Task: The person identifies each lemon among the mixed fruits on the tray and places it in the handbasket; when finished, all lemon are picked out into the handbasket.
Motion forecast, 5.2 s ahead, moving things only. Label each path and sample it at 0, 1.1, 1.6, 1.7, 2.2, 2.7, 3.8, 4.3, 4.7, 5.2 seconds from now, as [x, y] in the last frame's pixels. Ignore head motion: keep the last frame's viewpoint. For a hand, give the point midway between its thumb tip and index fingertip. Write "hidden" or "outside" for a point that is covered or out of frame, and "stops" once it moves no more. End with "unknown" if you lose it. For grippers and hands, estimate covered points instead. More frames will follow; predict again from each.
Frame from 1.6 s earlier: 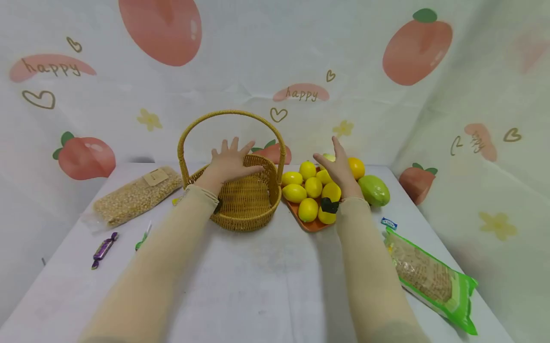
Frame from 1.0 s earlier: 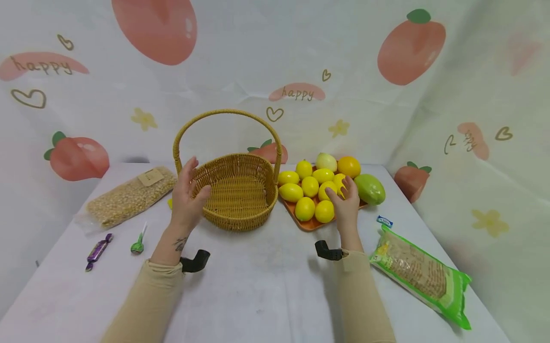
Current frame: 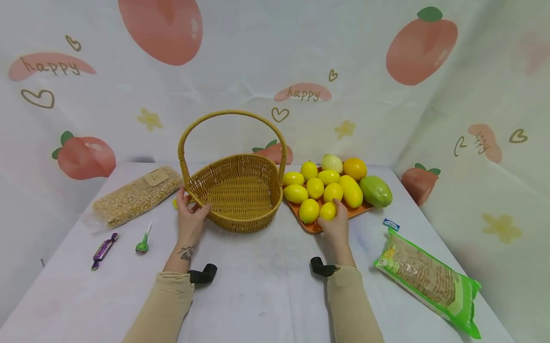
yellow lemon: [328, 212] [258, 172] [226, 154] [226, 157] [243, 189] stops
yellow lemon: [308, 211] [308, 211] [308, 211] [308, 211] [308, 211] [308, 211] [295, 204] [235, 176] [218, 180] [237, 215]
right hand: [325, 209] [252, 170] [219, 151] [219, 153] [244, 165] [300, 192] [290, 201] [230, 170] [217, 166] [266, 173]

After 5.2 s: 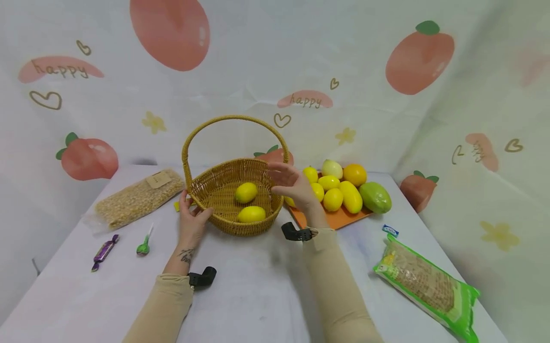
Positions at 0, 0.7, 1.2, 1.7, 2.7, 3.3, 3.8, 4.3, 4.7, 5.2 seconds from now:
yellow lemon: [333, 199] [334, 197] [331, 201] [331, 194] [233, 172] [219, 193] stops
right hand: [268, 177] [332, 190] [328, 198] [325, 191] [225, 168] [232, 169] [291, 181] [290, 195] [293, 203] [295, 197]

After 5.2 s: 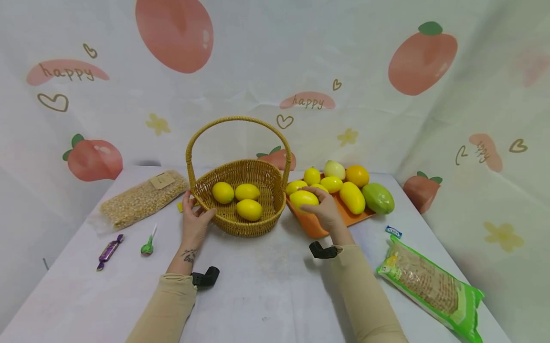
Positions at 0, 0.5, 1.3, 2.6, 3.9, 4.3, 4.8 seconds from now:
yellow lemon: [303, 200] [255, 178] [242, 175] [234, 202] stops
yellow lemon: [319, 191] [319, 191] [319, 191] [318, 194] [286, 194] [254, 181] [252, 201]
right hand: [298, 197] [249, 174] [235, 169] [317, 185] [282, 189] [251, 176] [282, 182]

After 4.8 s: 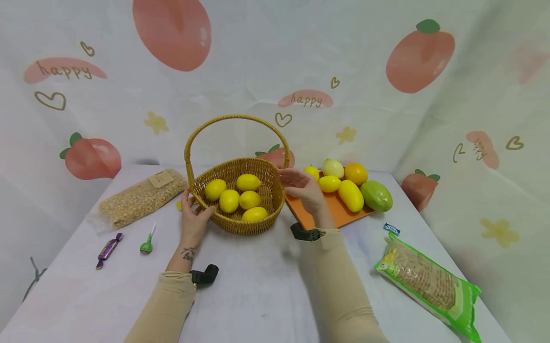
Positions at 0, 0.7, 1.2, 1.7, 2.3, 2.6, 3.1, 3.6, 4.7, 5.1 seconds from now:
yellow lemon: [329, 184] [327, 185] [321, 186] [324, 179] [313, 185] [280, 199] [231, 212] stops
right hand: [280, 180] [328, 174] [321, 182] [324, 175] [311, 182] [277, 198] [254, 188] [297, 172] [297, 181] [300, 182]

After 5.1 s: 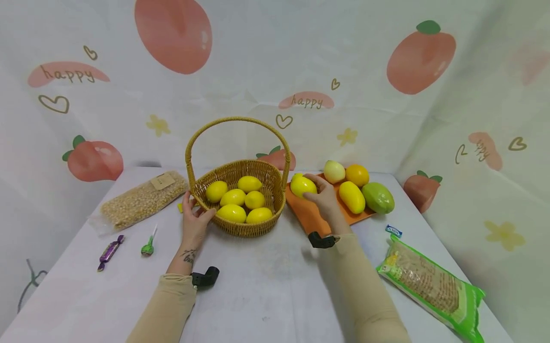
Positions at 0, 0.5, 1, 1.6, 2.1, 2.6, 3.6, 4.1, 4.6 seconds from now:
yellow lemon: [303, 188] [265, 183] [247, 163] [235, 180] stops
yellow lemon: [298, 178] [298, 178] [298, 178] [298, 178] [298, 178] [302, 185] [315, 161] [294, 185] [246, 178]
right hand: [301, 184] [261, 179] [244, 158] [290, 177] [308, 171] [297, 182] [310, 156] [288, 176] [243, 171]

